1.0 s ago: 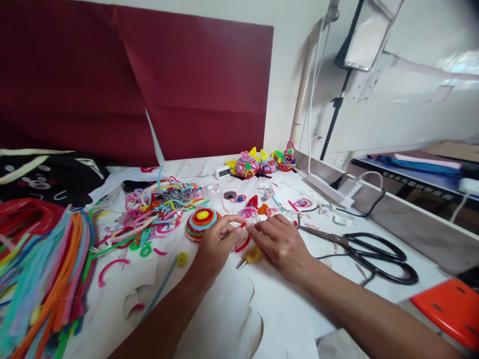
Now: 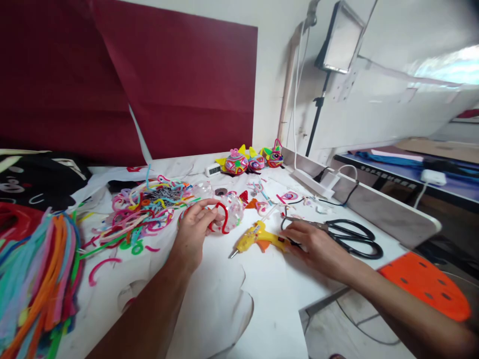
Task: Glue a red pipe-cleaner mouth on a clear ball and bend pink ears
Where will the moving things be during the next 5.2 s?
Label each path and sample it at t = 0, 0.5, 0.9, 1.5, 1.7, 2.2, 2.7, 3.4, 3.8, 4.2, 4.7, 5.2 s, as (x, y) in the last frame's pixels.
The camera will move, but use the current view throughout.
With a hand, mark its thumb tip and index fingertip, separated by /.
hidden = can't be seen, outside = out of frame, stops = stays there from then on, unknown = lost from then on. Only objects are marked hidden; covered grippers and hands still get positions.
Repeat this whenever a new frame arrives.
clear ball with red pipe-cleaner mouth: (225, 213) (222, 215) (222, 215) (226, 220) (229, 223) stops
yellow hot glue gun: (257, 236) (259, 235) (269, 214) (276, 209) (276, 210) (273, 214) (273, 216) (274, 219) (274, 219) (275, 222) (275, 226) (280, 220)
left hand: (221, 210)/(217, 203) (218, 210)/(216, 204) (220, 210)/(218, 205) (225, 216)/(226, 212) (228, 219)/(231, 214) stops
right hand: (288, 243)/(279, 239) (278, 242)/(276, 242) (284, 231)/(278, 229) (270, 224)/(270, 220) (268, 226)/(271, 223) (267, 229)/(269, 223) (268, 230)/(271, 219) (269, 232)/(271, 226) (269, 231)/(271, 228) (271, 234)/(273, 226) (273, 234)/(275, 226) (273, 231)/(277, 223)

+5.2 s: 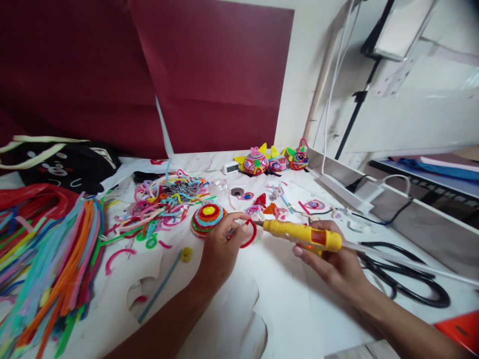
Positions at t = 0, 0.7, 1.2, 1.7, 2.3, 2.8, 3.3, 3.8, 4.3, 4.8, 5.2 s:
clear ball with red pipe-cleaner mouth: (247, 231) (238, 219) (242, 224) (245, 227) (247, 226) stops
yellow hot glue gun: (309, 236) (269, 256) stops
left hand: (245, 226)/(248, 221) (235, 216)/(236, 210) (241, 222)/(244, 214) (244, 225)/(248, 217) (245, 226)/(250, 220) (246, 228)/(250, 222) (245, 229)/(245, 221) (247, 232)/(248, 229) stops
right hand: (298, 248)/(303, 238) (283, 278)/(280, 263) (251, 223)/(252, 206) (250, 221)/(247, 213) (253, 221)/(250, 218) (255, 226)/(253, 220) (254, 228)/(252, 223) (256, 230)/(254, 224) stops

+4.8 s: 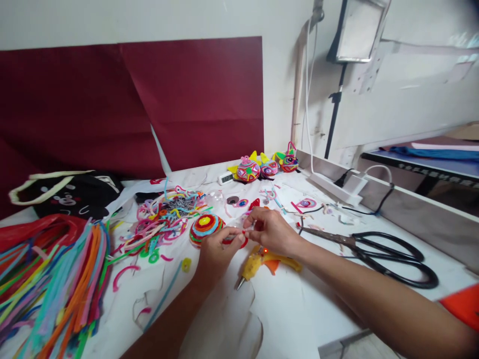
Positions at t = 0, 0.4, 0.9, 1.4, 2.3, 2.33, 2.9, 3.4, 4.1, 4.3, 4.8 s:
left hand: (239, 236)/(242, 235) (239, 236)/(241, 237) (237, 236)/(240, 237) (239, 236)/(242, 237) (240, 235)/(243, 233) (240, 235)/(243, 233) (239, 236)/(242, 236) (239, 236)/(242, 236) (237, 235)/(239, 235) (237, 234)/(238, 232) (228, 224)/(227, 227)
right hand: (249, 235)/(245, 230) (247, 236)/(245, 232) (249, 235)/(245, 234) (249, 235)/(246, 235) (252, 232)/(247, 231) (252, 232)/(247, 231) (252, 234)/(247, 233) (251, 235)/(246, 232) (249, 233)/(243, 224) (249, 232)/(243, 223) (251, 213)/(248, 206)

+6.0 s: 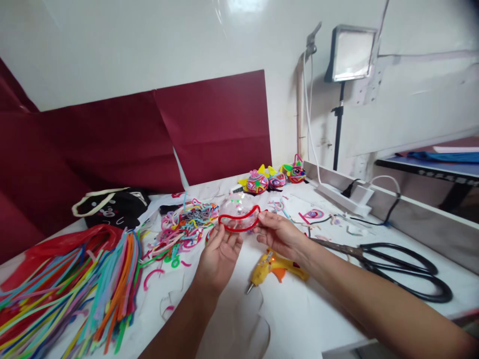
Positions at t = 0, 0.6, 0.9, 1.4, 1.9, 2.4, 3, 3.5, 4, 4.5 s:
clear ball with red pipe-cleaner mouth: (239, 212) (235, 226) (226, 250) (226, 267) (232, 276) (235, 275) (233, 278) (232, 274) stops
yellow hot glue gun: (272, 265) (272, 265) (272, 265) (272, 265) (270, 272) (273, 275) (275, 265) (274, 264) (276, 257) (277, 243)
left hand: (225, 226)/(225, 224) (208, 236)/(215, 236) (217, 236)/(219, 229) (229, 254)/(228, 242) (238, 264)/(230, 250) (242, 262)/(236, 253) (237, 260)/(235, 257) (216, 255)/(219, 257) (196, 269)/(203, 265) (193, 289)/(200, 284)
right hand: (256, 216)/(261, 219) (255, 224)/(260, 227) (244, 244)/(250, 246) (256, 252)/(255, 261) (299, 276)/(298, 290) (312, 322)/(313, 334) (307, 275)/(300, 266) (294, 275)/(291, 266) (301, 266)/(293, 255) (308, 262)/(299, 250)

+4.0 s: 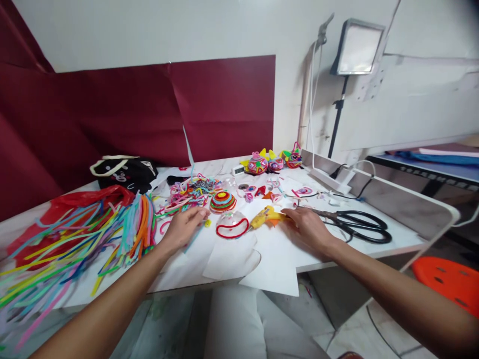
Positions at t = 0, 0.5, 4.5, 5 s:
yellow hot glue gun: (268, 216) (270, 203) (300, 207) (300, 207)
left hand: (207, 211)/(210, 214) (205, 221)/(209, 224) unknown
right hand: (286, 220)/(282, 213) (292, 210)/(287, 204) unknown

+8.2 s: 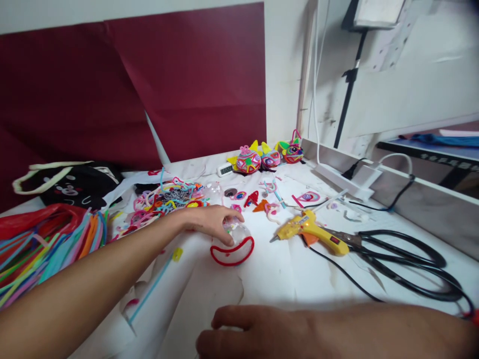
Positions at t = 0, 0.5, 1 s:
clear ball with red pipe-cleaner mouth: (232, 243) (228, 227) (226, 225)
left hand: (232, 245)/(243, 222) (225, 227)/(237, 207) (223, 214)/(230, 200)

